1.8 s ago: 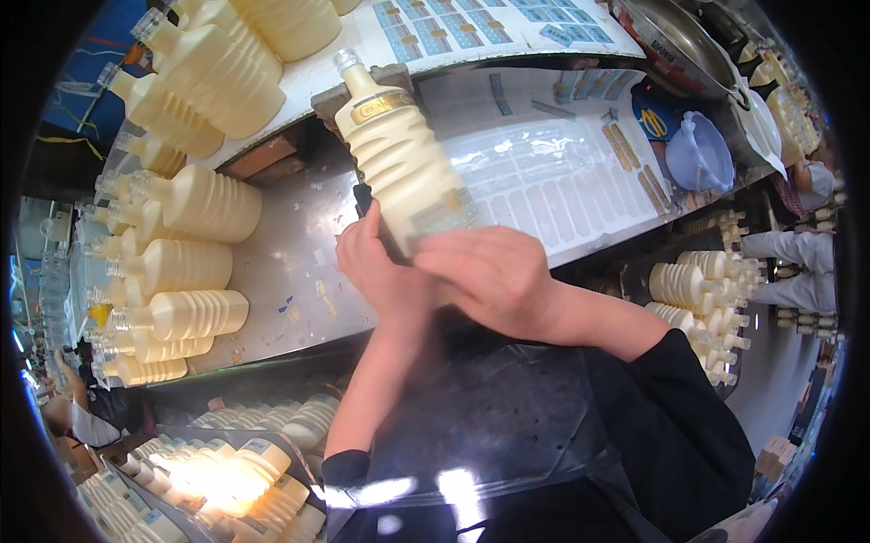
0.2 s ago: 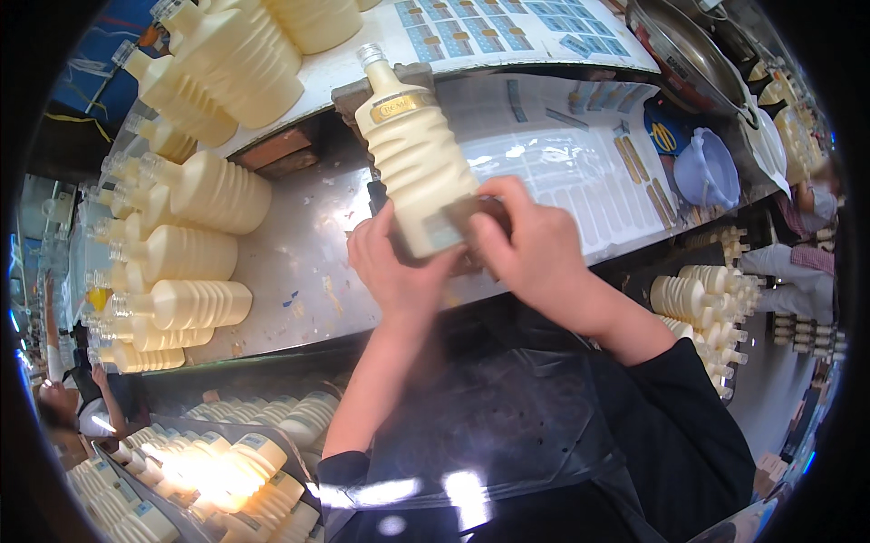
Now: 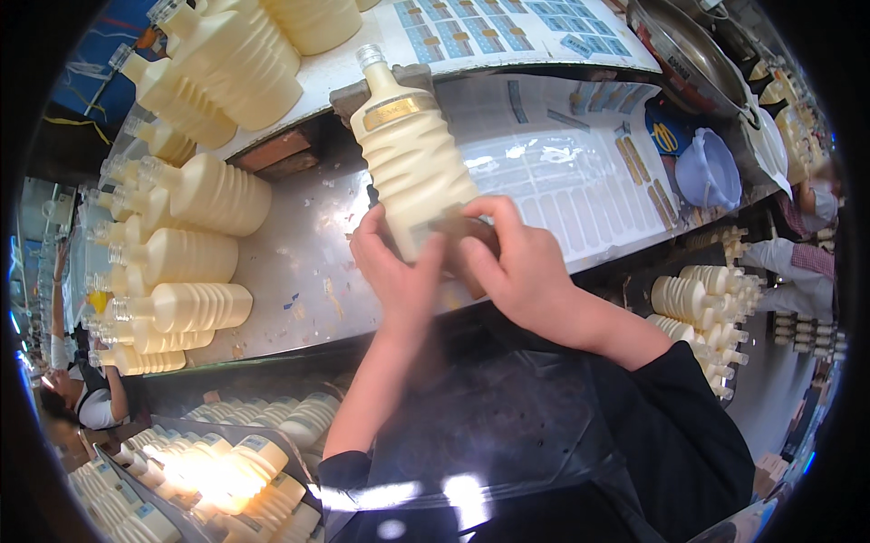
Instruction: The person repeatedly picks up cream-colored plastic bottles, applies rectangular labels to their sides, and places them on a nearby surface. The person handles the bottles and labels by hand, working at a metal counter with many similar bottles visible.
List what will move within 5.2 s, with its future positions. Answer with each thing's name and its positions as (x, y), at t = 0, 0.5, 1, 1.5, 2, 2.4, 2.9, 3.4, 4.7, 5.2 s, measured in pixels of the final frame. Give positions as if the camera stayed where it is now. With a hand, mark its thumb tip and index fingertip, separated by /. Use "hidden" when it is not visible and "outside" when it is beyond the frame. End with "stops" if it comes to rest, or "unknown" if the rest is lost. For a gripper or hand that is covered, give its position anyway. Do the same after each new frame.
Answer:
cream ribbed bottle with gold and blue labels: (415, 167) (412, 162) (411, 152) (410, 150) (409, 159) (415, 162) (415, 170) (414, 171) (218, 319) (172, 449)
flat brown scraper card: (470, 248) (470, 247) (464, 248) (461, 239) (494, 225) (499, 233) (470, 129) (463, 122) (486, 236) (429, 247)
left hand: (433, 237)/(377, 208) (395, 224)/(369, 206) (424, 216)/(380, 199) (418, 213)/(384, 196) (393, 222)/(388, 200) (399, 226)/(381, 203) (364, 155)/(337, 136) (347, 128)/(370, 114) (78, 294)/(110, 250) unknown
right hand: (476, 236)/(479, 207) (477, 236)/(478, 206) (473, 232)/(468, 206) (473, 220)/(466, 196) (498, 215)/(496, 192) (501, 215)/(502, 193) (469, 116)/(469, 93) (464, 99)/(460, 87) (420, 193)/(409, 198) (358, 225)/(351, 231)

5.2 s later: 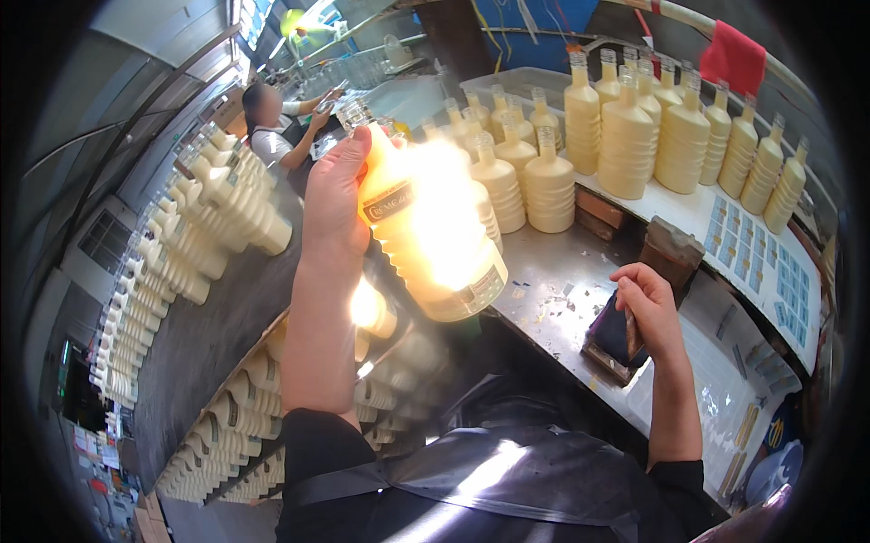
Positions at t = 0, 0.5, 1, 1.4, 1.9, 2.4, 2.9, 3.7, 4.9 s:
cream ribbed bottle with gold and blue labels: (428, 228) (372, 234) (383, 254) (374, 266) (339, 315) (433, 324) (582, 312) (651, 296) (655, 300)
flat brown scraper card: (632, 330) (604, 328) (600, 336) (591, 335) (573, 337) (575, 366) (632, 363) (682, 328) (679, 327)
left hand: (356, 127)/(382, 132) (317, 141)/(329, 147) (329, 148)/(322, 157) (293, 158)/(300, 166) (216, 203)/(265, 190) (335, 206)/(401, 200) (572, 201)/(599, 216) (672, 215)/(678, 231) (661, 256)/(665, 253)
right hand: (619, 282)/(611, 282) (584, 279)/(577, 282) (580, 287)/(573, 290) (572, 290)/(566, 293) (546, 293)/(541, 296) (552, 306)/(542, 311) (613, 296)/(601, 275) (681, 274)/(668, 283) (684, 274)/(671, 286)

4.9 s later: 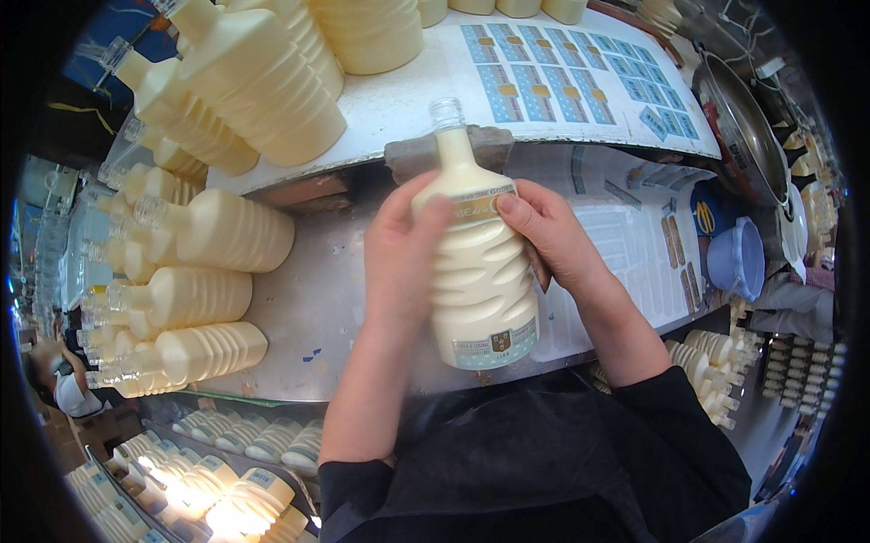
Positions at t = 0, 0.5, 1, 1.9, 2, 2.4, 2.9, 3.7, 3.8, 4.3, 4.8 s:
flat brown scraper card: (540, 266) (540, 266) (536, 266) (492, 205) (464, 190) (456, 164) (445, 131) (475, 158) (442, 141) (426, 141) (517, 150)
left hand: (440, 195)/(441, 175) (422, 195)/(441, 178) (449, 197)/(438, 178) (419, 198)/(442, 176) (415, 199)/(440, 176) (400, 205)/(434, 182) (418, 199)/(437, 177) (389, 187)/(444, 162) (380, 189)/(442, 163) (383, 189)/(446, 161) (420, 193)/(436, 175)
right hand: (497, 196)/(483, 208) (497, 197)/(482, 205) (496, 199)/(485, 210) (497, 199)/(487, 168) (479, 192)/(466, 165) (444, 278)/(425, 262) (452, 152)/(445, 108) (493, 155)/(488, 116) (460, 160)/(454, 121) (446, 170)/(441, 121) (526, 149)/(528, 115)

